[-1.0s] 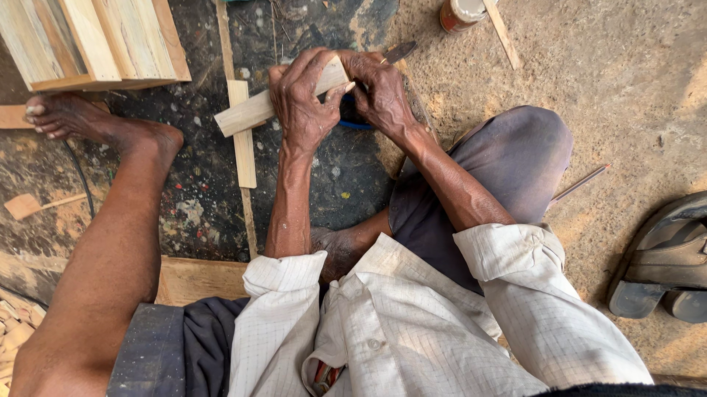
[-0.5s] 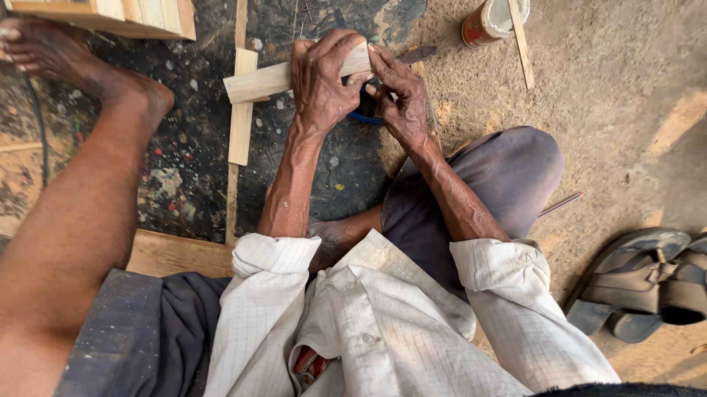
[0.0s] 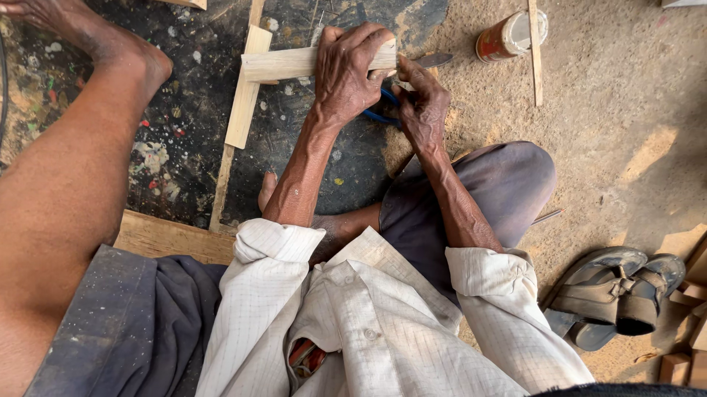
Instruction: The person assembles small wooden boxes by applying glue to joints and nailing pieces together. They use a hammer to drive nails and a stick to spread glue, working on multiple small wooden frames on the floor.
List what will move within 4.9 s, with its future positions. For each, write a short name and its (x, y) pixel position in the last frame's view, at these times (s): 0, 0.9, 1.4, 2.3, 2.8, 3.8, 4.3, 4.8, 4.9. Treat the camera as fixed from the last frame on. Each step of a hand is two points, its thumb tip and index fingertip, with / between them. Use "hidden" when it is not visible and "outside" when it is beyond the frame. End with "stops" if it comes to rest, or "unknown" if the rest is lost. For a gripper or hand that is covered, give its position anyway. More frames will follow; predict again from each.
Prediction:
hammer with wooden handle: (432, 75) (475, 61) (454, 70) (439, 61) (433, 67) (422, 68) (417, 66) (421, 65) (425, 63)
right hand: (398, 88)/(401, 57) (452, 102)/(490, 65) (447, 104)/(472, 69) (443, 90)/(453, 67) (433, 98)/(442, 72) (433, 103)/(437, 76) (432, 100)/(434, 73) (428, 97)/(437, 72) (433, 102)/(441, 74)

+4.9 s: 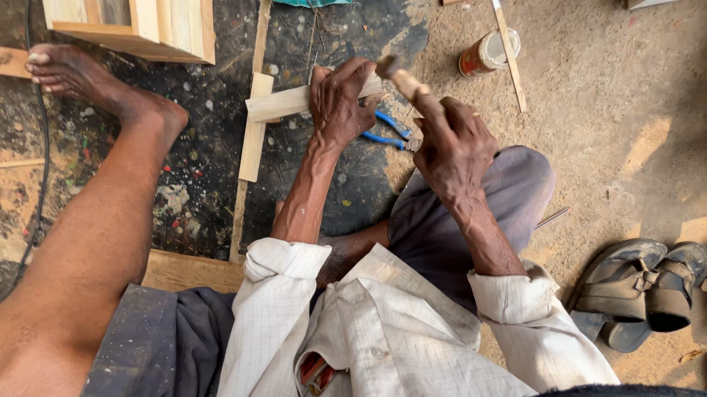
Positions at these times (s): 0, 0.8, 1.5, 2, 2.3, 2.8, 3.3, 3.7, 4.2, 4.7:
hammer with wooden handle: (410, 87) (405, 91) (418, 87) (424, 88) (420, 88) (422, 85) (422, 80) (407, 89) stops
left hand: (375, 94)/(374, 71) (376, 96)/(376, 73) (379, 93)/(376, 70) (381, 93)/(377, 67) (379, 94)/(378, 70) (382, 95)/(380, 67) (383, 94)/(381, 68) (382, 95)/(380, 69) (382, 100)/(377, 64) (382, 98)/(370, 43)

